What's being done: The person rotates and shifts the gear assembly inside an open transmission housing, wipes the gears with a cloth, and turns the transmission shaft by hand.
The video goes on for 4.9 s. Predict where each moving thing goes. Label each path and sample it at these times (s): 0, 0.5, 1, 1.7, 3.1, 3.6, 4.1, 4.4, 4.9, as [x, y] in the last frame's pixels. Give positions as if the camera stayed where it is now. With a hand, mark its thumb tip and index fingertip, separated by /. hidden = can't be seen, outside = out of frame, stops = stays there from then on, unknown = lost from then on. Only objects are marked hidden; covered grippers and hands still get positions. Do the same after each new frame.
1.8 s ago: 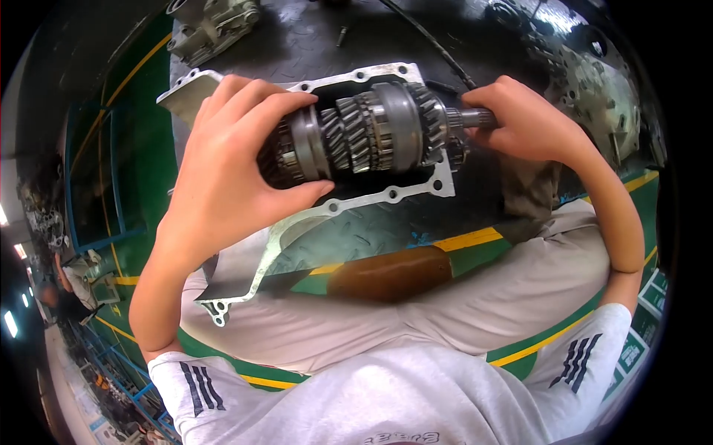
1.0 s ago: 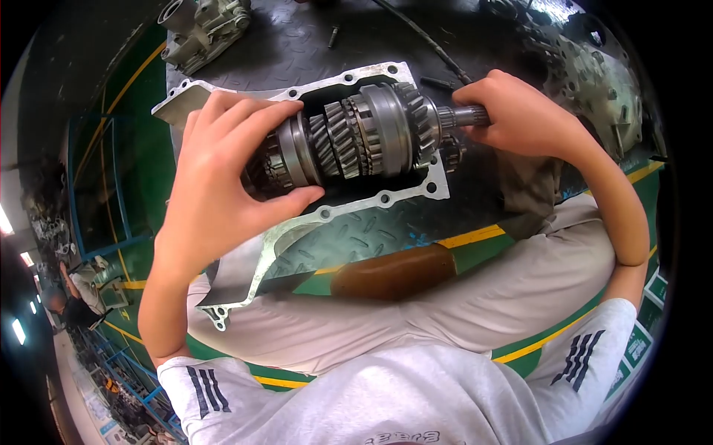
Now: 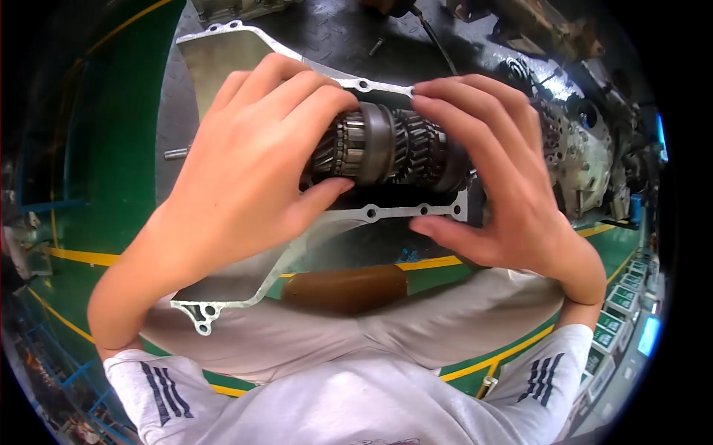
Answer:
left hand: [324, 175]/[353, 101] [323, 166]/[341, 108] [321, 161]/[334, 105] [320, 161]/[339, 108] [334, 134]/[324, 106] [340, 118]/[327, 104] [334, 120]/[324, 102] [323, 171]/[354, 112] [321, 161]/[343, 105]
right hand: [434, 207]/[429, 102] [407, 182]/[380, 99] [400, 183]/[374, 96] [403, 181]/[374, 99] [388, 189]/[371, 99] stops

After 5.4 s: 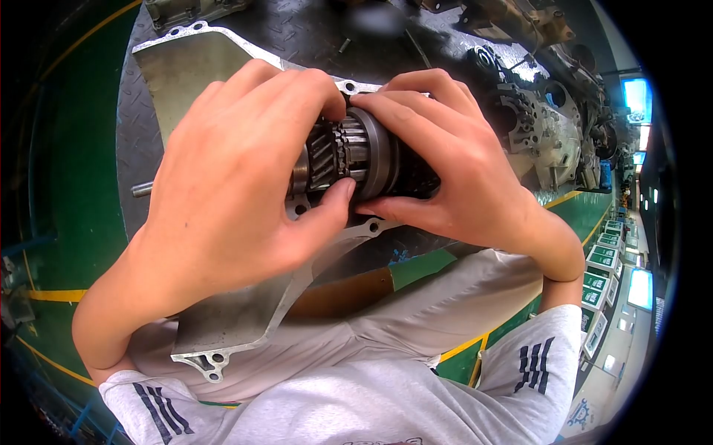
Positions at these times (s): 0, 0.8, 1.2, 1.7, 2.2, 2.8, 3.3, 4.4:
right hand: [384, 199]/[367, 101] [388, 186]/[356, 97] [385, 191]/[350, 103] [387, 191]/[358, 104] [378, 194]/[353, 103] [384, 196]/[352, 102] [388, 199]/[366, 102] [381, 170]/[363, 109]

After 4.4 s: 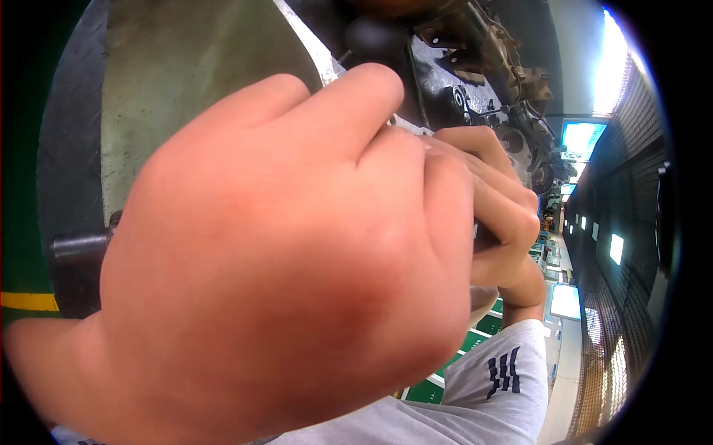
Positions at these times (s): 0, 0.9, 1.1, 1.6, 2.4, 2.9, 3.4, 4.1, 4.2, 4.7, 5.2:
steel transmission shaft with gears: hidden [450, 222] [460, 220] [444, 215] [425, 205] [418, 201] [396, 196] [399, 200] [396, 199] [402, 199] [389, 195]
left hand: [353, 240]/[423, 171] [348, 269]/[459, 179] [388, 272]/[503, 179] [381, 258]/[457, 169] [374, 261]/[432, 153] [365, 256]/[415, 148] [405, 261]/[430, 145] [376, 258]/[425, 154] [378, 256]/[422, 151] [390, 251]/[433, 156] [372, 266]/[411, 147]
right hand: [412, 223]/[419, 154] [414, 267]/[438, 143] [432, 246]/[448, 158] [427, 238]/[441, 179] [425, 224]/[429, 178] [479, 218]/[483, 189] [446, 195]/[449, 190] [444, 206]/[455, 194] [442, 199]/[454, 193] [454, 217]/[458, 208] [435, 199]/[450, 189]

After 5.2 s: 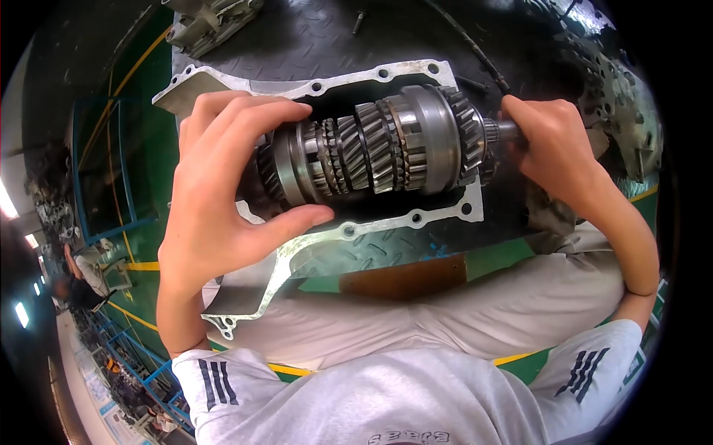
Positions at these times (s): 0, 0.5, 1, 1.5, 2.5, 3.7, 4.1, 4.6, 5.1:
left hand: [312, 211]/[293, 115] [310, 207]/[307, 111] [319, 200]/[305, 114] [332, 228]/[297, 107] [239, 193]/[225, 164] [196, 157]/[208, 177] [194, 157]/[208, 178] [195, 161]/[209, 179] [193, 155]/[210, 176]
right hand: [515, 138]/[518, 122] [516, 142]/[517, 123] [512, 131]/[514, 120] [518, 138]/[520, 129] [516, 135]/[513, 118] [453, 169]/[424, 78] [453, 152]/[410, 89] [525, 147]/[515, 119] [531, 155]/[534, 142]

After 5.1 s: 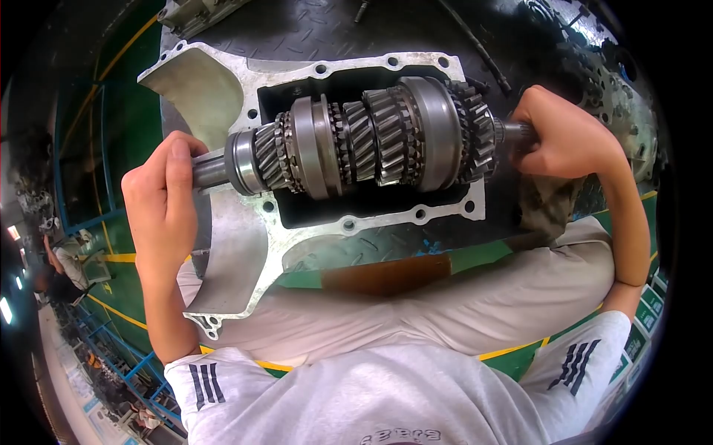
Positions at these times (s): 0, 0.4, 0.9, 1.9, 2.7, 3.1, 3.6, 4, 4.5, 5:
left hand: [178, 138]/[195, 163] [204, 154]/[201, 126] [231, 166]/[206, 104] [205, 134]/[208, 157] [207, 134]/[207, 161] [203, 135]/[206, 161] [206, 137]/[206, 166] [209, 130]/[210, 158] [193, 139]/[199, 166] [192, 137]/[196, 162]
right hand: [530, 157]/[533, 144] [520, 132]/[527, 127] [536, 163]/[543, 152] [541, 168]/[554, 140] [508, 148]/[517, 131] [513, 144]/[514, 121] [540, 163]/[550, 147] [521, 145]/[514, 106] [555, 146]/[533, 121] [560, 152]/[536, 122]

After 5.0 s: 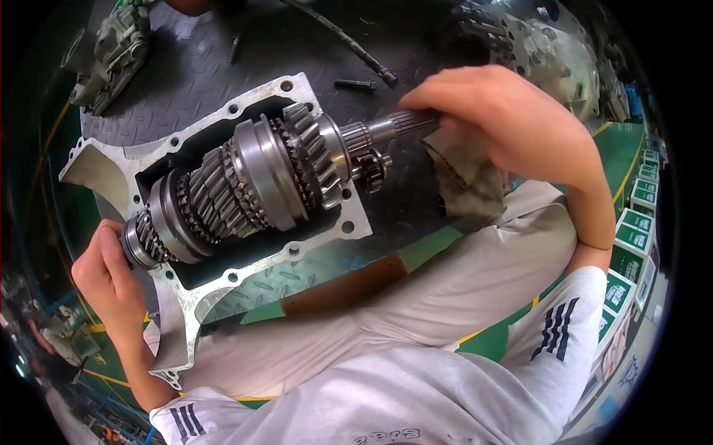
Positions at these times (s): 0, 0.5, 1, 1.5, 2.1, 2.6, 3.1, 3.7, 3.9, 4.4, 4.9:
steel transmission shaft with gears: [231, 191] [210, 194] [201, 196] [195, 199] [187, 201] [189, 199] [224, 189] stops
left hand: [105, 226]/[118, 243] [104, 225]/[119, 239] [103, 228]/[116, 237] [99, 228]/[114, 235] [100, 226]/[113, 231] [100, 228]/[114, 234] [99, 224]/[117, 235] [99, 225]/[118, 235] [100, 225]/[112, 224] [100, 229]/[117, 235] [101, 228]/[121, 242]
right hand: [463, 128]/[424, 106] [459, 216]/[447, 147] [452, 249]/[390, 170] [448, 219]/[381, 157] [455, 213]/[374, 160] [450, 180]/[425, 137] [424, 160]/[440, 152] [432, 140]/[436, 129] [468, 137]/[451, 130] [447, 126]/[455, 100] [441, 123]/[438, 109]

